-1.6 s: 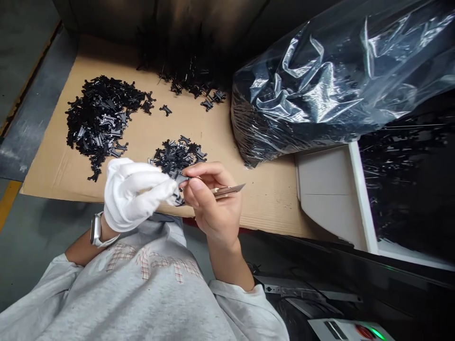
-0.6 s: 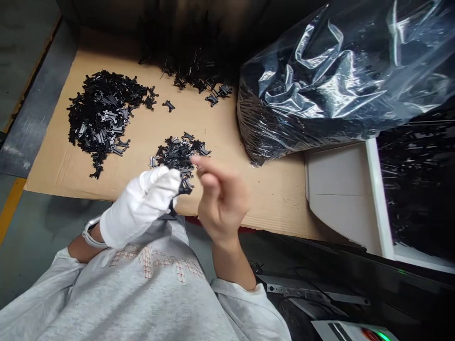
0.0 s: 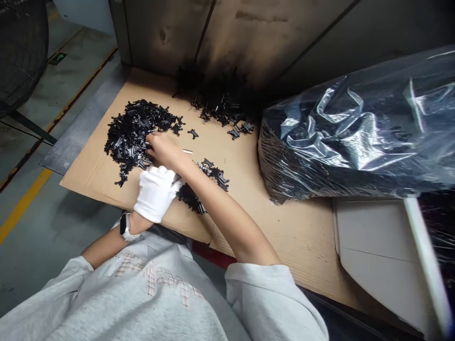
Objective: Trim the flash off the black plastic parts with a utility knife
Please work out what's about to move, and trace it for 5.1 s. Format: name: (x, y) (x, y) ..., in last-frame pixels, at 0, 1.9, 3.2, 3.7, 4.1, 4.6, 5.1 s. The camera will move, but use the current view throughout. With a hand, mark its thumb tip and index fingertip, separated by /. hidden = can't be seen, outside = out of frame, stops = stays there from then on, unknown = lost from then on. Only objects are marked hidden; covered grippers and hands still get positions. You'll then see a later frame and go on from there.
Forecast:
metal utility knife: (183, 151) hidden hidden (231, 195) (233, 196) (241, 201) (241, 192)
black plastic part: hidden (195, 196) (193, 201) (197, 198) (199, 193) (193, 200) (189, 203)
right hand: (149, 150)/(147, 146) (198, 207)/(187, 177) (197, 206)/(184, 180) (195, 195)/(190, 188) (212, 186)/(206, 194) (239, 180)/(205, 188) (210, 198)/(193, 182)

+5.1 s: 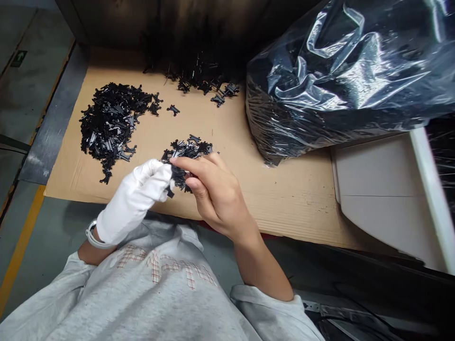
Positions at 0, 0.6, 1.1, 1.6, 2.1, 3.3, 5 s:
metal utility knife: (218, 165) (219, 155) (218, 160) (217, 165) (216, 170) (221, 175) hidden
black plastic part: hidden hidden hidden hidden hidden (195, 157) (186, 195)
left hand: (168, 168)/(168, 183) (187, 164)/(176, 171) (133, 152)/(129, 150) unknown
right hand: (186, 179)/(169, 165) (219, 153)/(201, 142) (205, 160)/(192, 153) (202, 167)/(191, 159) (195, 167)/(190, 155) (202, 156)/(199, 158) (184, 207)/(173, 177)

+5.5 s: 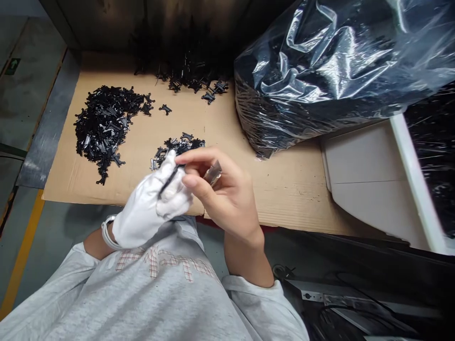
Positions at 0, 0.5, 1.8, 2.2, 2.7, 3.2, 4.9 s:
metal utility knife: (212, 175) (210, 172) (227, 156) (221, 160) (202, 165) (186, 170) hidden
black plastic part: (169, 181) (172, 171) hidden hidden hidden hidden hidden
black plastic part: hidden hidden hidden hidden (123, 158) (159, 166) (167, 186)
right hand: (178, 170)/(175, 164) (177, 165)/(190, 176) (231, 153)/(216, 141) (224, 160)/(212, 150) (199, 167)/(188, 162) (159, 161)/(166, 163) (168, 187)/(149, 168)

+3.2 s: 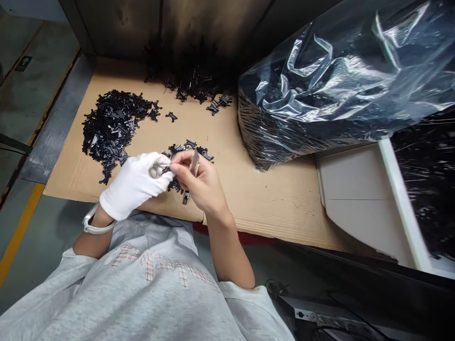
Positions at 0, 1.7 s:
black plastic part: (165, 169) (174, 188)
left hand: (169, 171)/(165, 175) (172, 183)/(175, 191)
right hand: (167, 164)/(172, 166) (176, 189)/(159, 169)

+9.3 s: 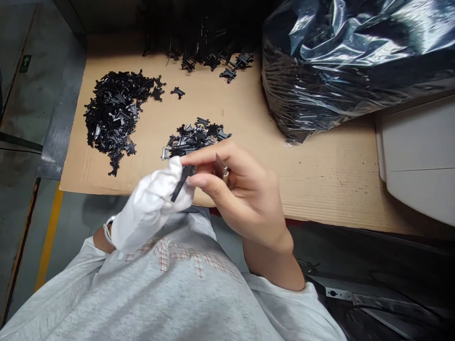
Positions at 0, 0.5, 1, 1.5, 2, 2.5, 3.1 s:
metal utility knife: (222, 170) (216, 177) (218, 171) (208, 165) (229, 167) (244, 168) (225, 169)
black plastic part: (183, 181) (177, 178) (180, 178) (169, 190) (174, 193) hidden hidden
right hand: (185, 171)/(177, 167) (186, 178)/(177, 162) (183, 165)/(191, 179) (211, 170)/(182, 155) (207, 157)/(190, 146) (231, 154)/(216, 140) (209, 166)/(197, 163)

